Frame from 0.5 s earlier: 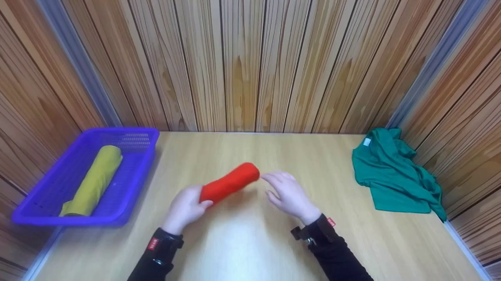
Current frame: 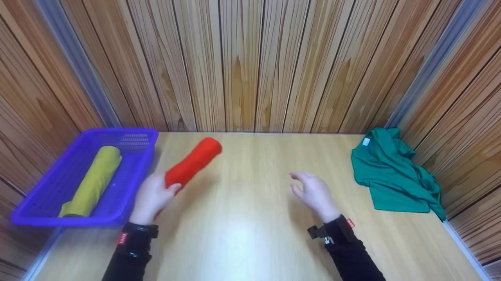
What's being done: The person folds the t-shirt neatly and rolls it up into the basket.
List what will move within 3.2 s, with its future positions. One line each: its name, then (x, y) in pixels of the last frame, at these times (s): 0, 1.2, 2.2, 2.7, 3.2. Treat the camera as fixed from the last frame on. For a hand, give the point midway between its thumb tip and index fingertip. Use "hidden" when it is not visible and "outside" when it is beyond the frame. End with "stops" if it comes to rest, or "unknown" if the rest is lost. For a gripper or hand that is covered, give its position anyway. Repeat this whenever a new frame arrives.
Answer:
rolled red t-shirt: (186, 169) (121, 152) (121, 160) (131, 167) (131, 167)
left hand: (179, 182) (118, 167) (114, 174) unknown
right hand: (294, 180) (318, 178) (310, 186) (311, 188) unknown

